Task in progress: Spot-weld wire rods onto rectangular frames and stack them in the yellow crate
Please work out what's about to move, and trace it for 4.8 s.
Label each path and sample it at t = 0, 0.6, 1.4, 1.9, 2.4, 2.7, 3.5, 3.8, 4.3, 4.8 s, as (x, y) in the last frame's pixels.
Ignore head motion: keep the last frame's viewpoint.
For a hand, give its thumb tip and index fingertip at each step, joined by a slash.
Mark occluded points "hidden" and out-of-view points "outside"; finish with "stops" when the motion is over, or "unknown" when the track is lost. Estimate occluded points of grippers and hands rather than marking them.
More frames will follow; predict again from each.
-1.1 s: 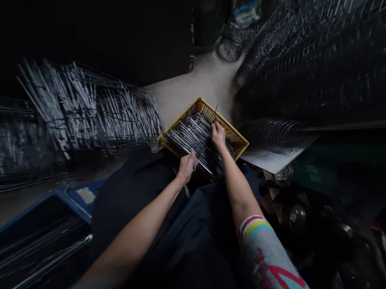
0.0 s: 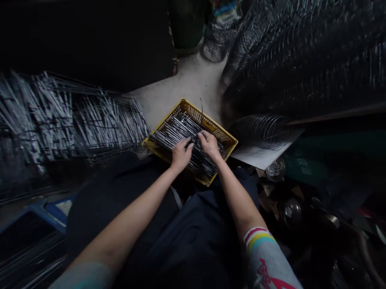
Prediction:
left hand: (191, 138)/(191, 133) (196, 142)/(197, 142) (193, 147)/(192, 149) (193, 143)/(190, 149) (191, 139)/(189, 143) (189, 143)/(183, 138) (190, 147)/(189, 143) (189, 148)/(187, 142) (189, 149)/(192, 148) (190, 150)/(192, 149)
right hand: (199, 132)/(200, 139) (204, 121)/(201, 127) (188, 130)/(190, 138) (196, 144)/(195, 141) (193, 145)/(191, 143) (193, 145)/(188, 144) (194, 145)/(192, 146) (192, 145)/(192, 145) stops

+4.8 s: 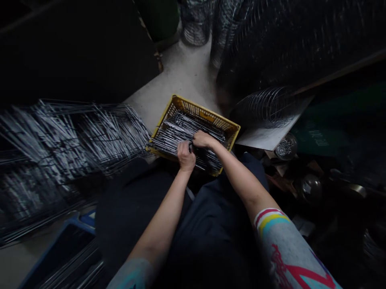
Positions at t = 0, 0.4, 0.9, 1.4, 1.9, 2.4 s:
left hand: (191, 145)/(193, 144) (191, 145)/(194, 148) (191, 147)/(190, 151) (191, 152)/(192, 155) (186, 157)/(184, 157) (184, 140)/(186, 140)
right hand: (192, 142)/(192, 144) (193, 141)/(194, 143) (196, 140)/(198, 138) (189, 134)/(200, 139) (194, 122)/(201, 127) (184, 139)/(190, 140)

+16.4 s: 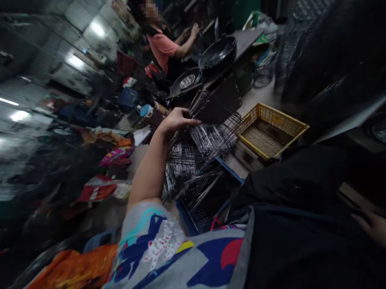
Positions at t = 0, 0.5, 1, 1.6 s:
bundle of rectangular wire frames: (190, 136) (246, 96) (276, 94) (333, 125)
left hand: (202, 122)/(197, 120) (267, 76)/(257, 82) (308, 70)/(294, 74) (329, 147)/(315, 142)

